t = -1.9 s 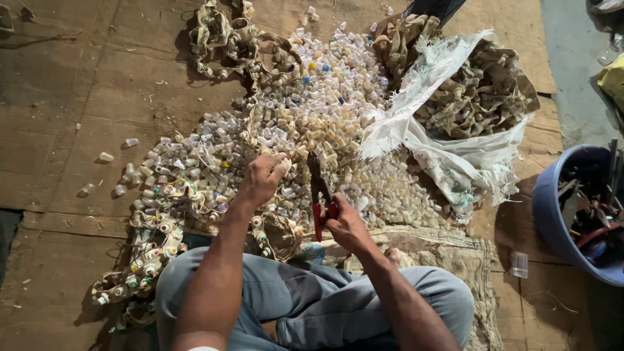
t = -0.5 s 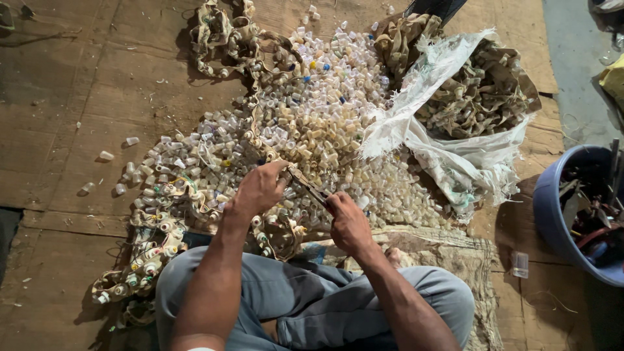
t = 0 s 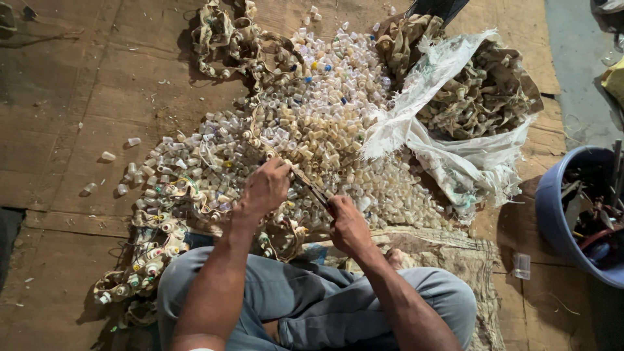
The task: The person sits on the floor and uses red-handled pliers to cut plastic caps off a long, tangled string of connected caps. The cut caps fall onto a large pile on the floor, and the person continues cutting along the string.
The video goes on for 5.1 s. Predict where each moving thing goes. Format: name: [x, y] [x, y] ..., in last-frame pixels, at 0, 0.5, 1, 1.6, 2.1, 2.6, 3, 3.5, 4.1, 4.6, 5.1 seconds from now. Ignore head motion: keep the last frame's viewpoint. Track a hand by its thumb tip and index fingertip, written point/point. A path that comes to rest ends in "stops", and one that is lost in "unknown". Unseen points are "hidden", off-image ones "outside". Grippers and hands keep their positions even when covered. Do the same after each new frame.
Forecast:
red-handled pliers: [316, 192] [319, 193] [315, 200] [312, 197] [320, 201] [325, 195] [337, 171] [340, 172] [346, 171] [336, 179] [327, 191]
long tangled strip of plastic caps: [253, 124] [254, 124] [255, 123] [255, 122] [245, 120] [249, 124] [279, 131] [281, 134] [281, 131] [273, 130] [265, 127]
left hand: [284, 171]/[283, 168] [287, 173]/[287, 176] [293, 174]/[285, 179] [293, 172]/[287, 163] [278, 167]/[269, 153] [289, 176]/[272, 159] [307, 196]/[315, 184] [314, 201]/[304, 192] [307, 181]/[308, 177] [314, 192]/[311, 190] [293, 177]/[290, 173]
right hand: [335, 215]/[331, 206] [338, 209]/[329, 200] [333, 214]/[336, 192] [307, 218]/[316, 228] [314, 209]/[320, 222] [321, 206]/[317, 203] [320, 191]/[330, 184] [326, 188]/[335, 180] [330, 188]/[337, 180] [325, 193]/[330, 187] [325, 205]/[324, 195]

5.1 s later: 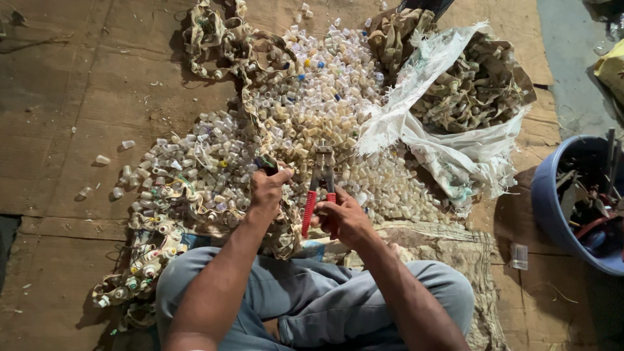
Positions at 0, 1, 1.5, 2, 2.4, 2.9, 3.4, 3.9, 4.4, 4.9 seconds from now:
red-handled pliers: [322, 188] [310, 198] [309, 200] [309, 195] [313, 192] [306, 198] [308, 201] [316, 210] [318, 194] [334, 178]
long tangled strip of plastic caps: [257, 127] [254, 126] [253, 125] [252, 125] [252, 123] [250, 122] [247, 117] [250, 116] [257, 128] [271, 125]
left hand: [288, 175]/[285, 172] [284, 169]/[276, 161] [286, 171]/[278, 164] [285, 173]/[279, 170] [286, 168]/[282, 160] [285, 164]/[280, 156] [243, 157]/[240, 155] [266, 145]/[277, 151] [293, 166]/[280, 171] [286, 168]/[301, 181]
right hand: [320, 202]/[319, 192] [323, 227]/[318, 222] [321, 227]/[317, 219] [327, 219]/[323, 215] [312, 204]/[323, 207] [305, 215]/[310, 222] [300, 221]/[307, 233] [306, 215]/[312, 225] [313, 208]/[311, 208] [326, 192]/[325, 186]

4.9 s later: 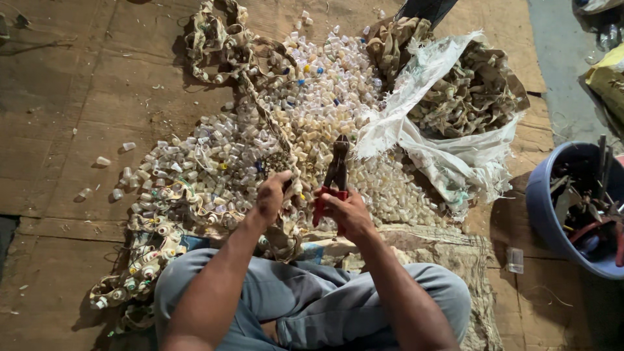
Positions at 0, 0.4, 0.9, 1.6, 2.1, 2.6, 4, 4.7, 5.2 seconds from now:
red-handled pliers: [334, 181] [329, 171] [336, 166] [319, 200] [321, 196] [327, 199] [312, 198] [319, 196] [337, 175]
long tangled strip of plastic caps: [273, 128] [278, 131] [273, 129] [243, 129] [242, 129] [241, 126] [246, 125] [245, 125] [274, 125]
left hand: [287, 171]/[301, 184] [300, 180]/[312, 190] [298, 183]/[293, 179] [284, 166]/[287, 172] [277, 163]/[279, 170] [273, 161]/[268, 169] [282, 168]/[269, 172] [278, 165]/[275, 163] [296, 192]/[296, 188]
right hand: [327, 195]/[325, 189] [315, 188]/[320, 183] [322, 185]/[329, 179] [314, 213]/[316, 207] [318, 217]/[315, 205] [341, 224]/[327, 214] [315, 216]/[326, 205] [311, 210]/[311, 214] [326, 195]/[320, 187]

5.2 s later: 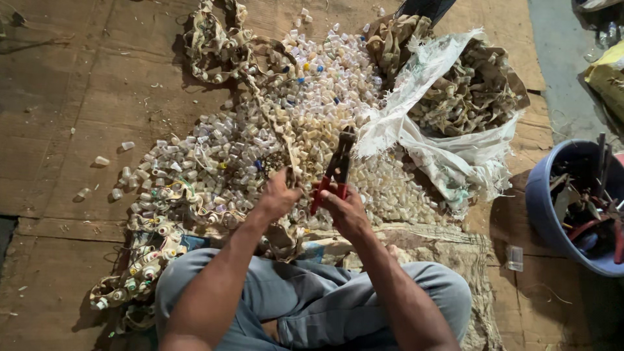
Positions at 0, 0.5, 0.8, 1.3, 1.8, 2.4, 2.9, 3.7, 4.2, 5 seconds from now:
red-handled pliers: [336, 175] [338, 168] [334, 176] [339, 179] [327, 186] [307, 198] [305, 198] [307, 199] [314, 200] [337, 180]
long tangled strip of plastic caps: [273, 125] [277, 130] [275, 128] [261, 128] [245, 130] [243, 129] [244, 129] [245, 128] [246, 124] [277, 126]
left hand: [295, 192]/[296, 188] [307, 206]/[306, 200] [313, 186]/[309, 178] [298, 178]/[291, 172] [284, 169]/[278, 160] [277, 162]/[270, 164] [282, 167]/[264, 164] [285, 168]/[267, 157] [279, 164]/[270, 160] [295, 192]/[295, 176]
right hand: [326, 195]/[320, 186] [322, 187]/[329, 180] [319, 193]/[327, 188] [334, 185]/[327, 185] [323, 208]/[325, 197] [316, 226]/[311, 198] [319, 227]/[313, 199] [304, 221]/[311, 222] [309, 208]/[312, 214] [329, 189]/[328, 182]

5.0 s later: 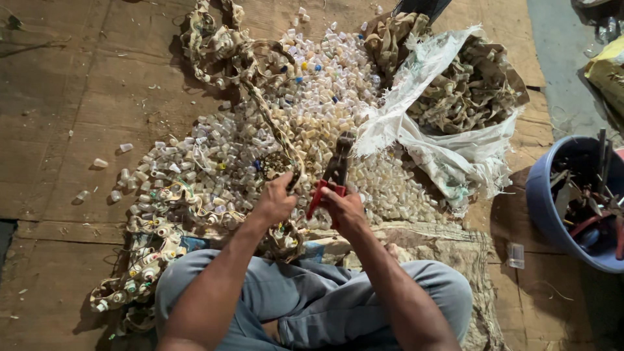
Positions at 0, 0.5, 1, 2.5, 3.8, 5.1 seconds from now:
red-handled pliers: [333, 179] [327, 177] [340, 175] [304, 209] [303, 202] [314, 200]
long tangled strip of plastic caps: [273, 127] [274, 132] [268, 132] [240, 133] [245, 133] [245, 130]
left hand: [292, 192]/[292, 176] [307, 185]/[304, 184] [300, 187]/[299, 181] [274, 164]/[275, 169] [278, 173]/[276, 172] [279, 170]/[281, 174]
right hand: [326, 189]/[325, 182] [315, 195]/[321, 183] [327, 184]/[327, 182] [318, 242]/[304, 199] [320, 237]/[306, 199] [309, 210]/[313, 219]

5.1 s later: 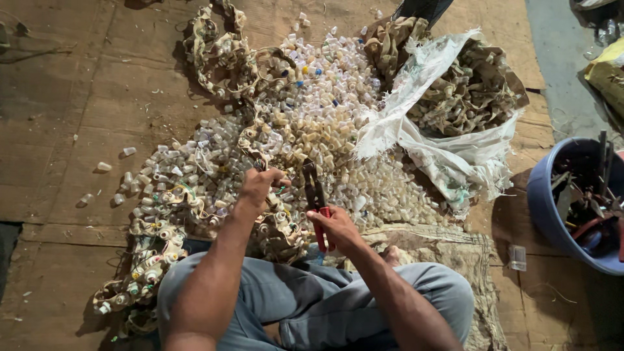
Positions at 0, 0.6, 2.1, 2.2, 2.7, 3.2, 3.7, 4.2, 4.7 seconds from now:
red-handled pliers: [316, 203] [330, 199] [338, 192] [337, 192] [338, 186] [321, 190] [319, 194] [304, 203] [304, 205]
long tangled strip of plastic caps: [247, 134] [271, 132] [257, 133] [253, 132] [251, 133] [247, 133] [238, 133] [245, 134] [246, 135]
left hand: [280, 173]/[283, 176] [292, 196]/[284, 196] [291, 178]/[290, 177] [289, 174]/[288, 174] [290, 175]/[287, 175] [281, 168]/[276, 166] [276, 167]/[274, 168] [281, 168]/[271, 166] [278, 172]/[269, 168]
right hand: [311, 213]/[314, 222] [324, 205]/[325, 210] [340, 198]/[354, 181] [335, 214]/[351, 199] [333, 205]/[332, 198] [323, 221]/[317, 209] [328, 226]/[324, 214] [312, 234]/[309, 222] [313, 233]/[314, 228]

